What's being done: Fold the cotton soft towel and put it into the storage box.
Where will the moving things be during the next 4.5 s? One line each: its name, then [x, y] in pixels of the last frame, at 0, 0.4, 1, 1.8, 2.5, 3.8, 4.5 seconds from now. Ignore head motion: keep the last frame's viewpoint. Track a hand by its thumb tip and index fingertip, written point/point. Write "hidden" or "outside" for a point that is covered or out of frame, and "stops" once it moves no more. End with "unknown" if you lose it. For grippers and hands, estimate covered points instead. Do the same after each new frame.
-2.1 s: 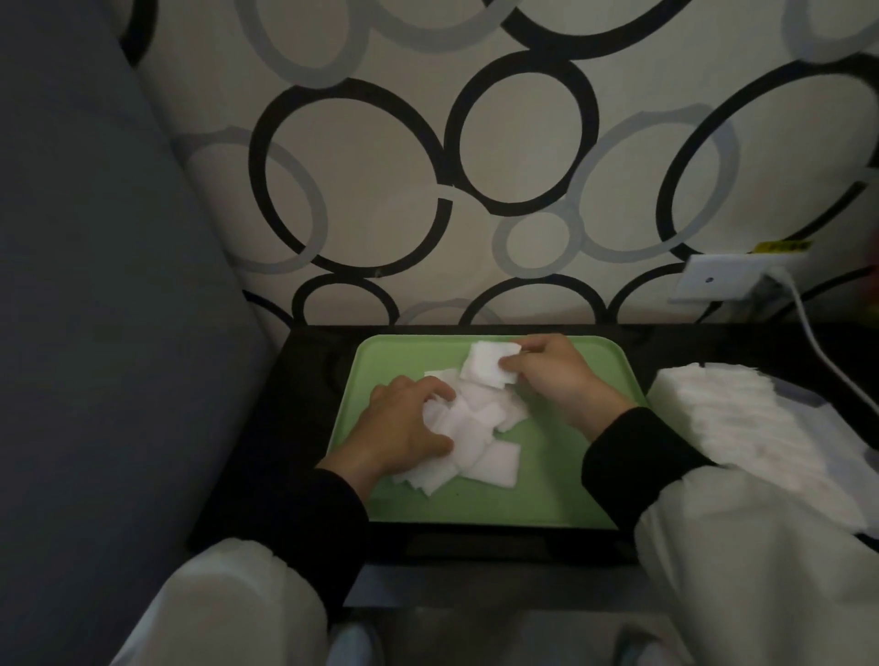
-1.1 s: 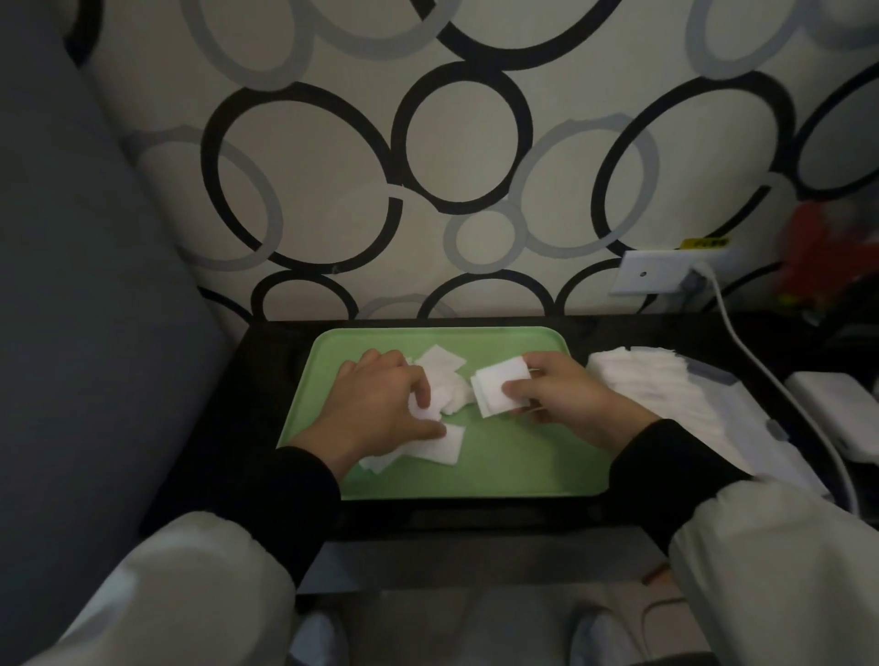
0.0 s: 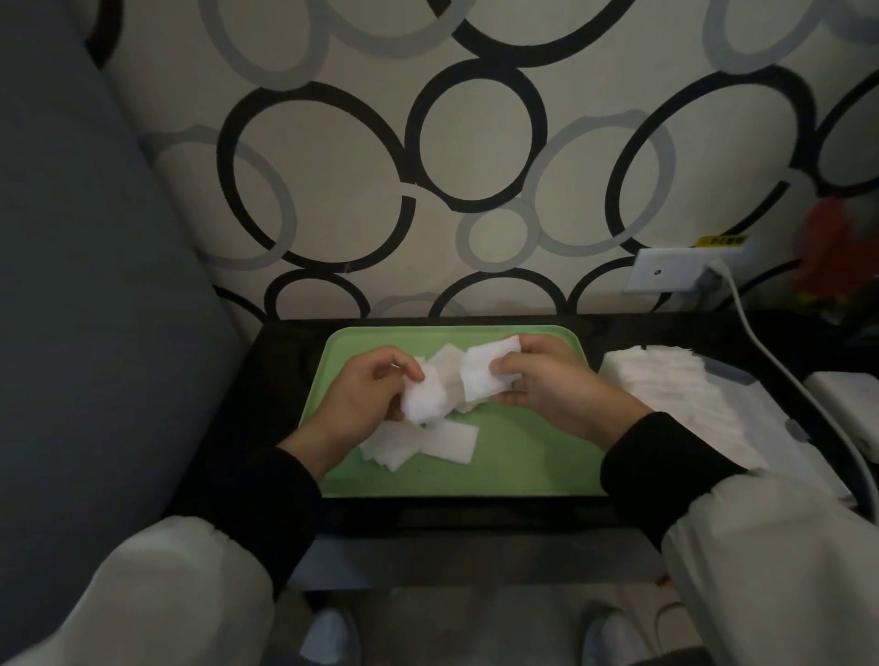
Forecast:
white cotton pad: [489, 368] [465, 383] [478, 396] [554, 420] [812, 406] [781, 402] [735, 441]
white cotton pad: [424, 395] [436, 412] hidden hidden hidden hidden hidden
left hand: [399, 378]/[420, 383] [447, 401]/[445, 383] [468, 390]/[464, 374] [563, 417]/[532, 339] [763, 477]/[717, 372] [712, 446]/[687, 338] [721, 439]/[696, 351]
right hand: [490, 368]/[482, 360] [469, 388]/[454, 369] [478, 400]/[475, 370] [549, 417]/[553, 414] [815, 414]/[812, 402] [789, 413]/[774, 403] [753, 440]/[732, 439]

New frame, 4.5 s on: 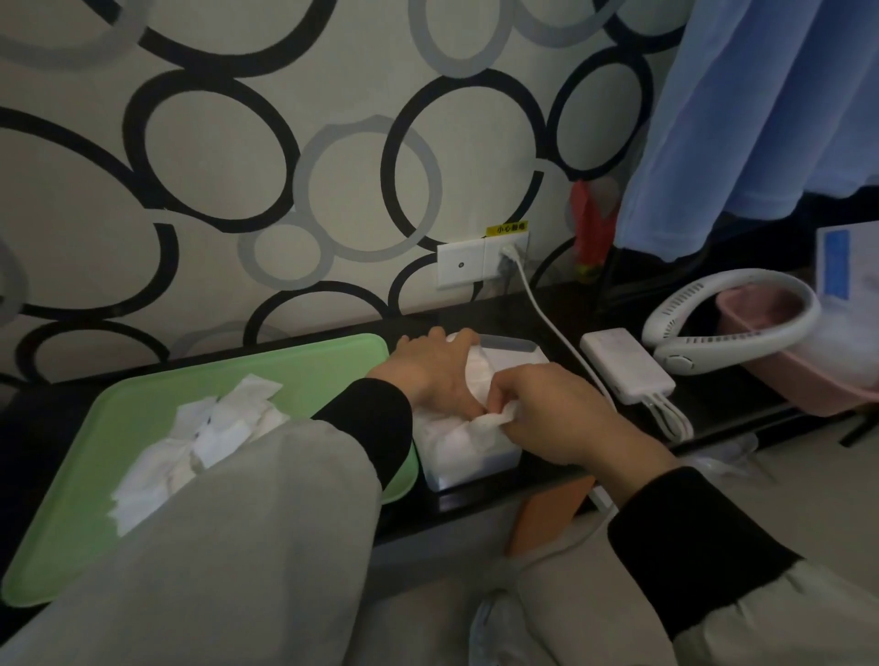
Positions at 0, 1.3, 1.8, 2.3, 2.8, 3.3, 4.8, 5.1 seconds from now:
white cotton pad: [237, 487] [237, 487] [237, 487] [237, 487] [224, 481] [170, 439] [115, 424] [110, 426]
white cotton pad: hidden hidden hidden hidden hidden hidden [173, 393] [177, 417]
left hand: [494, 418]/[478, 337] [471, 446]/[465, 336] [346, 403]/[336, 359] [165, 484]/[176, 468] [172, 453]/[168, 453] [179, 434]/[170, 426] [104, 416]/[105, 411] [99, 418]/[101, 412]
right hand: [506, 415]/[490, 418] [496, 435]/[489, 437] [398, 396]/[397, 403] [252, 474]/[261, 457] [237, 486]/[237, 475] [197, 435]/[202, 403] [182, 384]/[188, 386] [182, 403]/[193, 400]

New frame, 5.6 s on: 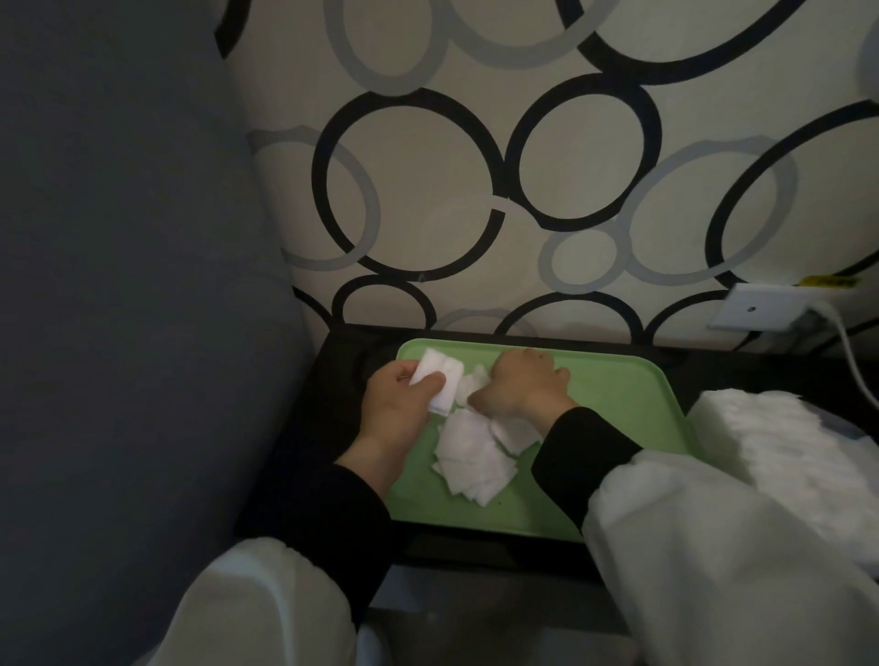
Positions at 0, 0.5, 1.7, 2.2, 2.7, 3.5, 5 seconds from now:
white cotton pad: [438, 379] [462, 378] [555, 399] [566, 390] [604, 398] outside outside
white cotton pad: [474, 384] [526, 334] [600, 389] hidden hidden hidden hidden
left hand: [438, 374]/[431, 368] [465, 372]/[459, 364] [564, 431]/[586, 395] [568, 425]/[589, 390] [629, 414]/[644, 411] outside/[834, 430] [867, 519]/[812, 406]
right hand: [474, 400]/[496, 387] [528, 346]/[528, 330] [622, 386]/[610, 390] [597, 393]/[591, 394] [630, 407]/[646, 405] outside outside

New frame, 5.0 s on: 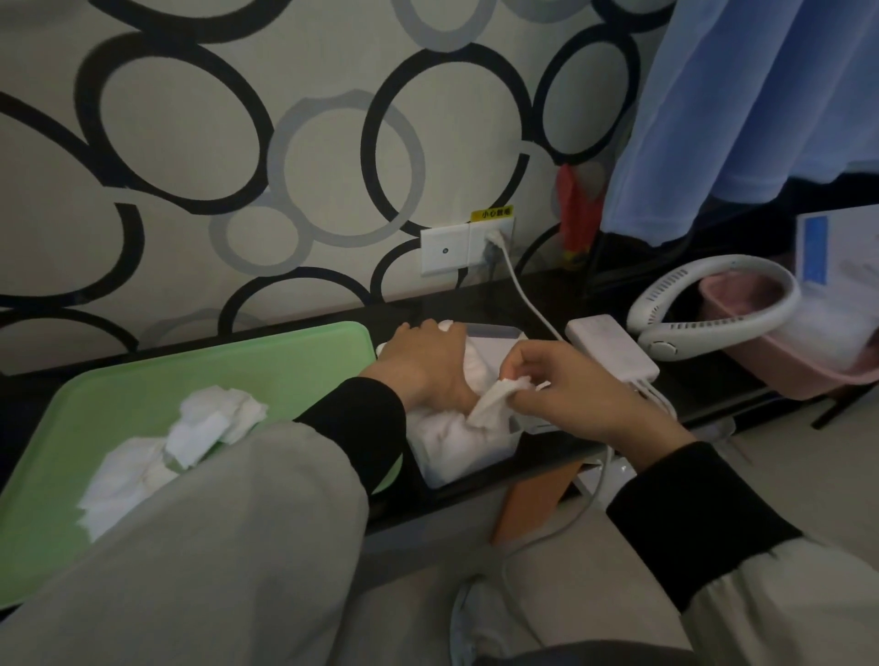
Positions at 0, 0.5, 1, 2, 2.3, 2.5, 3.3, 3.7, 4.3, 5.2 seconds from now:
white cotton pad: [497, 402] [490, 421] hidden hidden hidden hidden hidden hidden hidden hidden
white cotton pad: hidden hidden hidden hidden hidden [211, 425] [252, 422] [216, 404] [89, 444] [152, 424]
white cotton pad: hidden hidden hidden hidden hidden hidden [198, 416] [194, 414] [190, 412] [206, 393]
left hand: [491, 409]/[463, 326] [488, 412]/[459, 325] [490, 416]/[460, 321] [321, 463]/[312, 394] [146, 477]/[150, 453] [117, 476]/[125, 465] [147, 440]/[155, 419] [200, 405]/[201, 388] [73, 443]/[68, 434] [141, 428]/[143, 414]
right hand: [512, 400]/[502, 391] [495, 417]/[475, 421] [482, 426]/[479, 436] [343, 421]/[352, 422] [240, 455]/[231, 462] [222, 437]/[228, 444] [252, 413]/[255, 412] [208, 407]/[219, 404] [185, 411]/[220, 390] [211, 388]/[220, 364]

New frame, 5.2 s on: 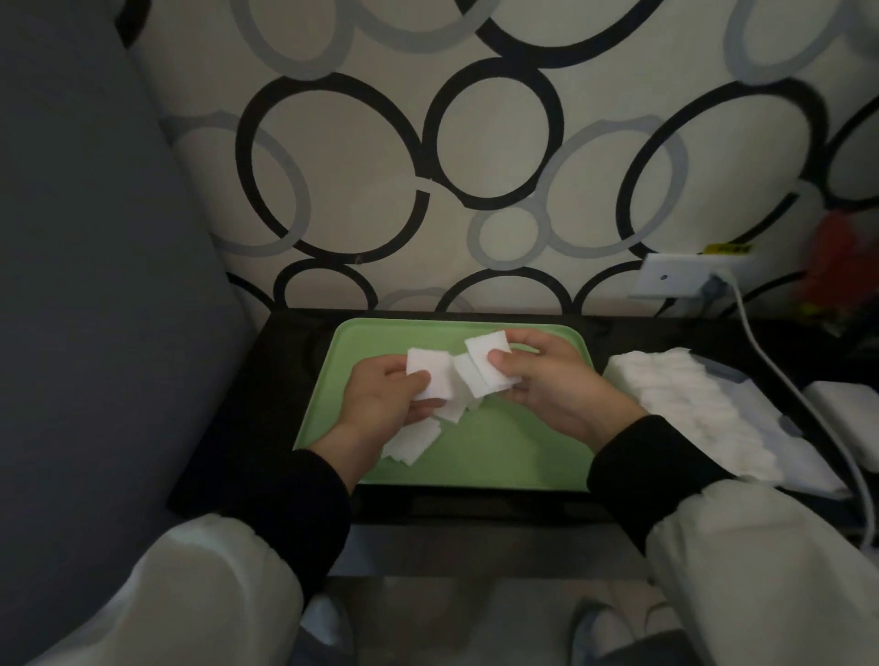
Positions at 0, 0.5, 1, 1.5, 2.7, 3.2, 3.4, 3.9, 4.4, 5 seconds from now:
white cotton pad: [430, 373] [487, 410] [485, 414] [463, 378] [581, 384] [767, 413] [757, 413] [756, 428] [694, 456] hidden
white cotton pad: [492, 361] [495, 377] [489, 385] [502, 343] hidden hidden hidden hidden hidden hidden
left hand: [425, 375]/[428, 364] [480, 401]/[498, 386] [475, 408]/[491, 399] [454, 397]/[465, 375] [581, 398]/[581, 377] [717, 486]/[666, 353] [695, 470]/[656, 352] [676, 475]/[680, 354] [694, 455]/[686, 358] [644, 423]/[632, 338]
right hand: [490, 358]/[489, 339] [493, 379]/[494, 355] [482, 388]/[479, 363] [504, 334]/[500, 326] [572, 386]/[579, 369] [772, 419]/[771, 417] [765, 420]/[761, 410] [762, 447]/[755, 431] [710, 457]/[689, 449] [706, 458]/[679, 457]

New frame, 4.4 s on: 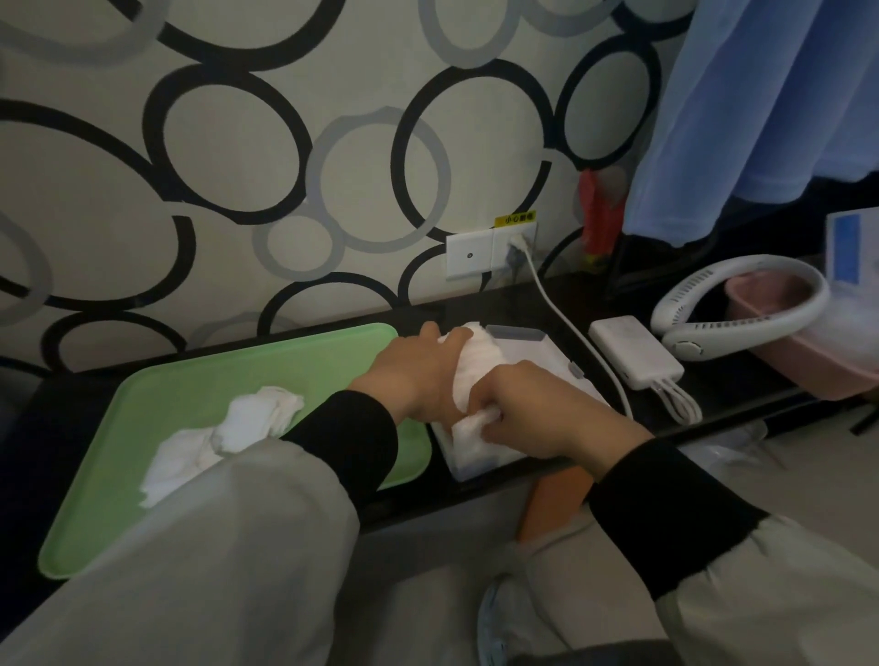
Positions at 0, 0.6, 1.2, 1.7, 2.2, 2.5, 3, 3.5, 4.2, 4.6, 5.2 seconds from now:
white cotton pad: [244, 422] [244, 422] [244, 422] [251, 418] [241, 404] [265, 397] [299, 383] [314, 365] [267, 394] [260, 392] [223, 399]
white cotton pad: hidden hidden [201, 433] [201, 433] [201, 433] [201, 433] [212, 424] [183, 398] hidden hidden hidden
left hand: [480, 421]/[468, 330] [423, 406]/[406, 324] [223, 432]/[222, 401] [257, 432]/[230, 381] [232, 400]/[230, 378] [225, 383]/[222, 369] [258, 427]/[237, 392] [248, 381]/[226, 356] [260, 382]/[249, 375] [261, 378]/[244, 377] [217, 387]/[220, 378]
right hand: [484, 421]/[472, 417] [476, 423]/[459, 428] [301, 429]/[284, 427] [275, 423]/[267, 409] [280, 409]/[269, 380] [264, 392]/[261, 387] [300, 375]/[296, 368] [314, 360]/[312, 351] [268, 389]/[276, 384] [273, 377]/[263, 378] [244, 385]/[257, 388]

